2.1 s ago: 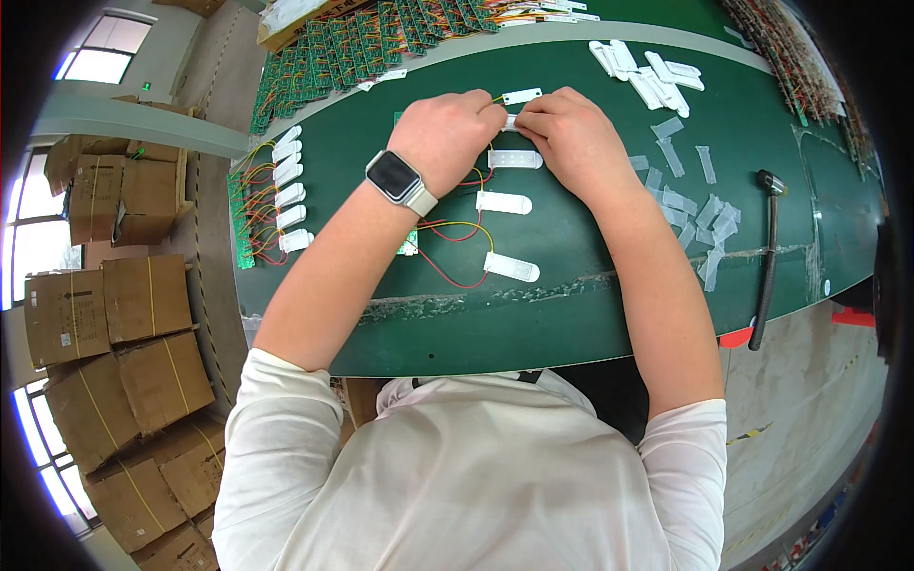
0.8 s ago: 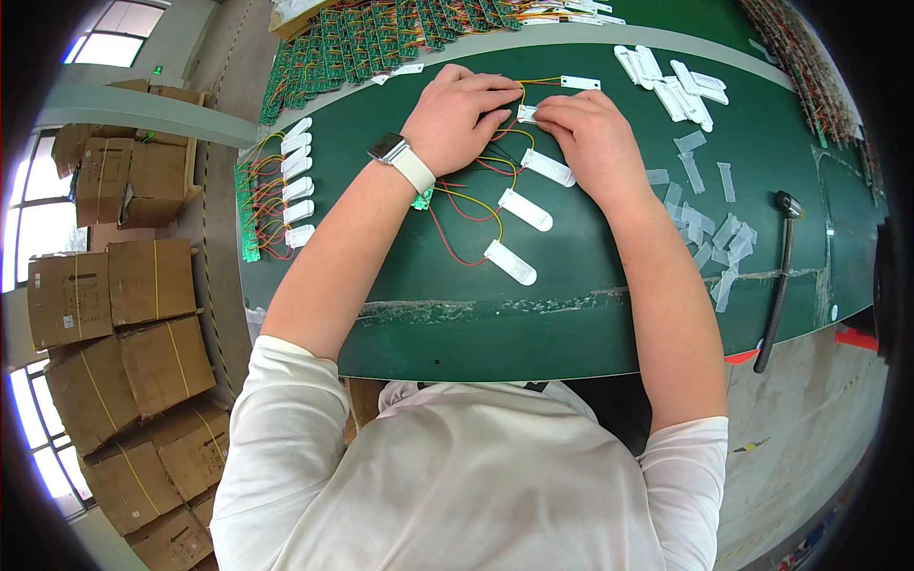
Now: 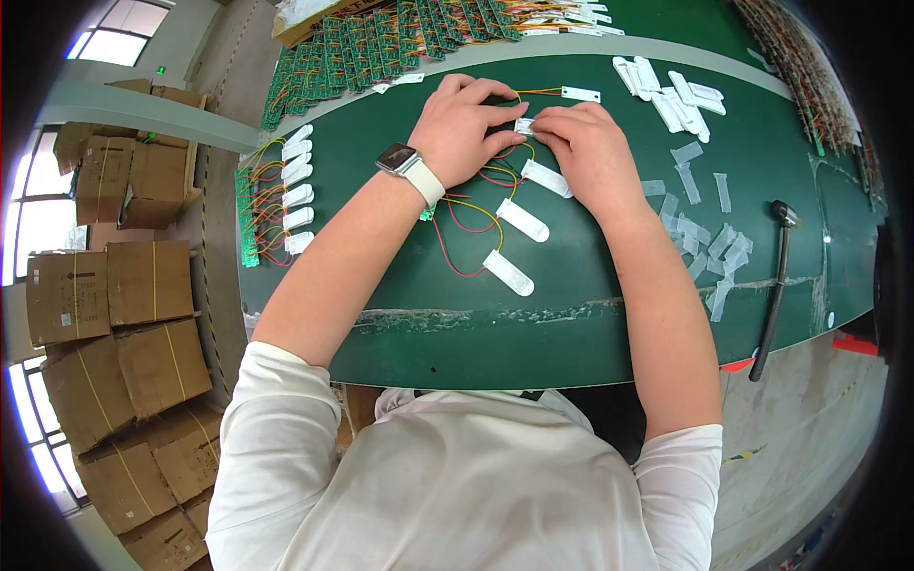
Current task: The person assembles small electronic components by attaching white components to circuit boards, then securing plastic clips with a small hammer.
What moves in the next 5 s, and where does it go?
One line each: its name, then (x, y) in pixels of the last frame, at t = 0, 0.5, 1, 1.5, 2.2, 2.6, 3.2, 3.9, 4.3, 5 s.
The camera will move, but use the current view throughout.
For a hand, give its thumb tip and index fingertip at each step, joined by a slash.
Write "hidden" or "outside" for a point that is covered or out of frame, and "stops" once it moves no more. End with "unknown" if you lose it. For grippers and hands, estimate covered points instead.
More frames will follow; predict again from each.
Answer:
left hand: (513, 138)/(521, 107) (514, 147)/(517, 108) (520, 146)/(519, 106) (520, 147)/(520, 105) (520, 142)/(518, 94) (514, 148)/(502, 112) (512, 149)/(501, 106) (513, 152)/(510, 110) (511, 157)/(516, 107) (515, 165)/(522, 109)

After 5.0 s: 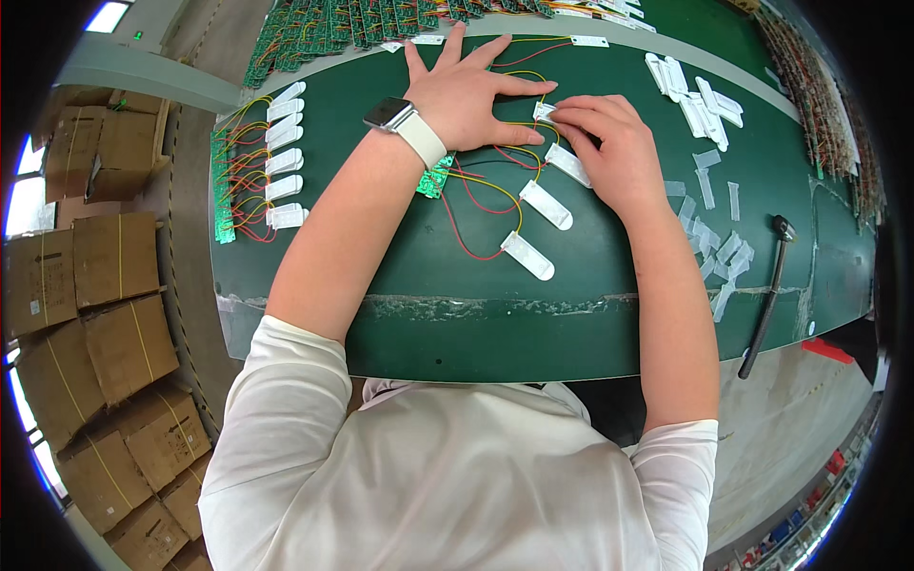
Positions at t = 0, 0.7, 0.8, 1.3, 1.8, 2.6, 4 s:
clear plastic clip: (706, 188) (706, 188) (706, 188) (706, 188) (706, 188) (707, 212) (551, 112)
right hand: (563, 127)/(560, 116) (512, 373)/(503, 336) (485, 472)/(471, 479) (693, 265)/(715, 214) (704, 196)/(717, 186) (718, 221)/(724, 223) (572, 136)/(577, 114)

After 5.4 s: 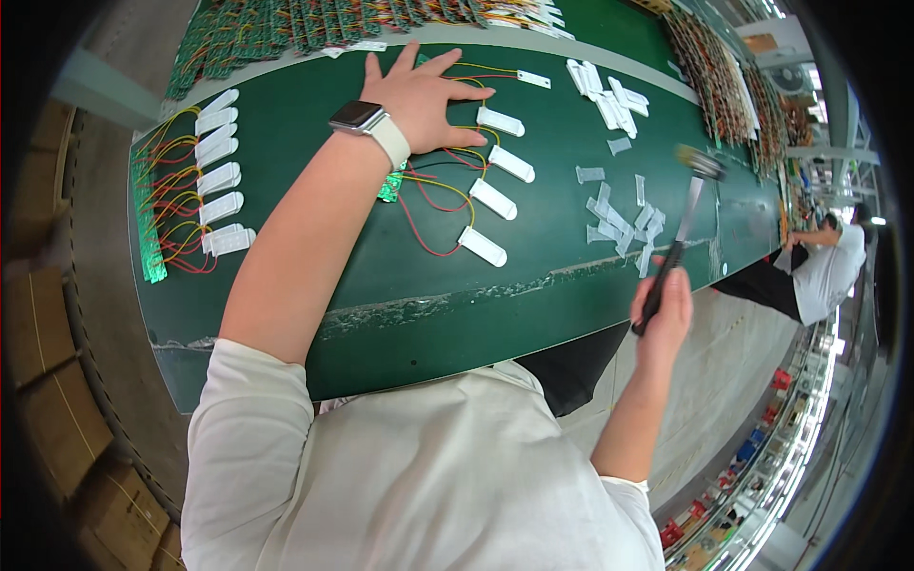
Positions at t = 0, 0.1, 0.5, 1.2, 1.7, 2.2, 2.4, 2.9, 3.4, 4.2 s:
small black-handled hammer: (677, 240) (595, 202) (542, 170) (708, 218) (683, 225) (684, 234) stops
white plastic housing: hidden hidden hidden hidden hidden hidden (589, 84) (526, 107) (500, 122) (478, 127)
small white wired LED strip: (534, 79) (534, 79) (534, 79) (534, 79) (534, 79) (534, 79) (476, 110) (475, 110) (474, 86) (479, 123)
clear plastic clip: (618, 144) (618, 144) (618, 144) (618, 144) (618, 144) (598, 100) (606, 112) (626, 147) stops
left hand: (473, 144)/(482, 91) (478, 144)/(486, 92) (480, 149)/(484, 96) (473, 145)/(482, 92) (438, 168)/(452, 104) (425, 118)/(419, 97) (424, 112)/(409, 108) (429, 119)/(417, 105) (429, 100)/(422, 97) (435, 119)/(427, 120)
right hand: (668, 265)/(649, 255) (594, 253)/(588, 239) (558, 220)/(565, 207) (697, 257)/(707, 249) (689, 229)/(686, 230) (580, 100)/(590, 82) (585, 98)/(590, 91) (546, 108)/(542, 97) (523, 121)/(518, 105) (490, 136)/(489, 108)

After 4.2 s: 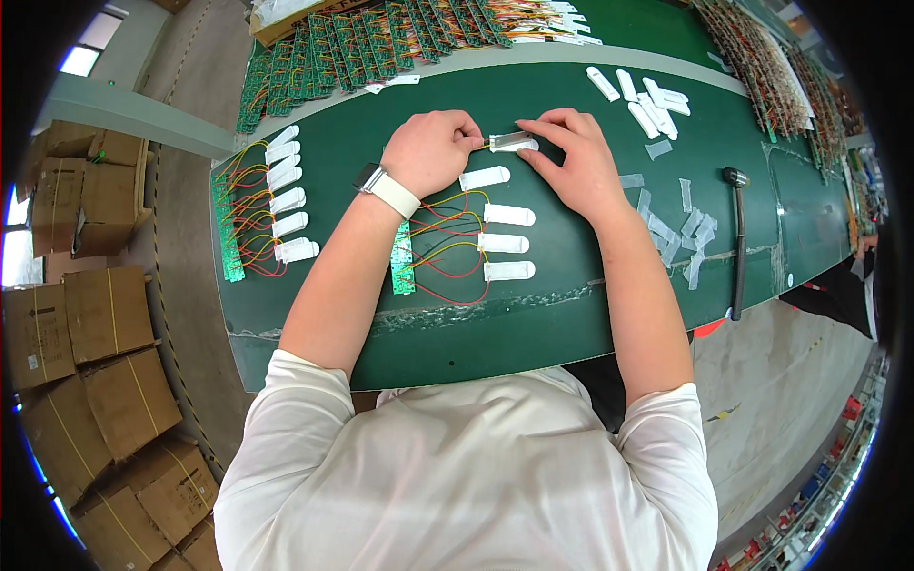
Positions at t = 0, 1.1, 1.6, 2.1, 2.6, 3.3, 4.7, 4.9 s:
white plastic housing: (514, 143) (505, 142) (499, 143) (494, 140) (494, 142) (500, 142) (496, 140) (507, 142)
small white wired LED strip: (510, 140) (502, 141) (493, 143) (489, 141) (489, 143) (495, 142) (490, 140) (501, 141)
left hand: (474, 139)/(468, 140) (476, 143)/(467, 139) (469, 148)/(465, 142) (474, 146)/(481, 124) (467, 152)/(478, 128) (462, 141)/(483, 127) (494, 166)/(490, 118) (500, 167)/(496, 117)
right hand: (527, 151)/(522, 124) (523, 157)/(513, 144) (509, 160)/(508, 144) (511, 157)/(503, 142) (512, 157)/(501, 145) (511, 158)/(494, 147) (515, 147)/(503, 138) (528, 145)/(519, 129)

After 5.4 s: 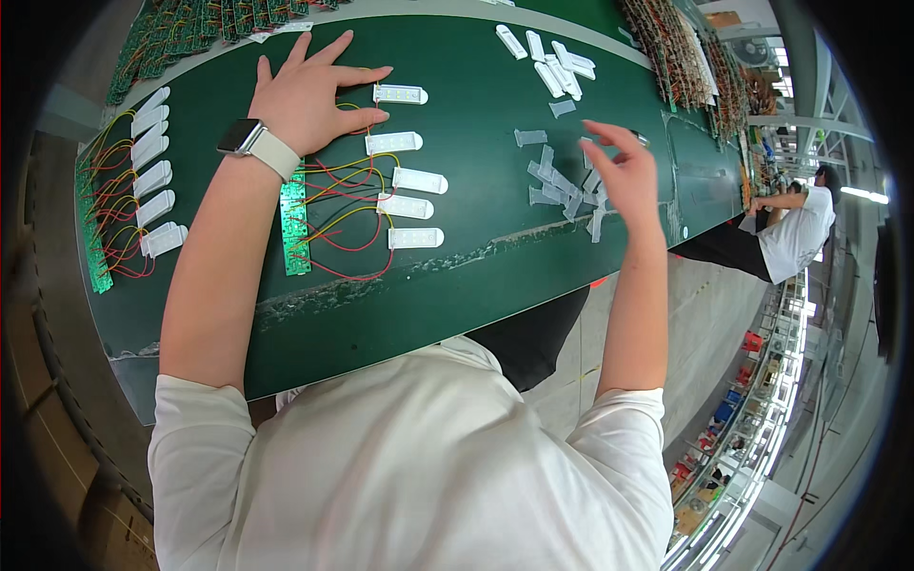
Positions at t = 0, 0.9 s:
right hand: (582, 144)/(586, 123) (546, 101)/(544, 97)

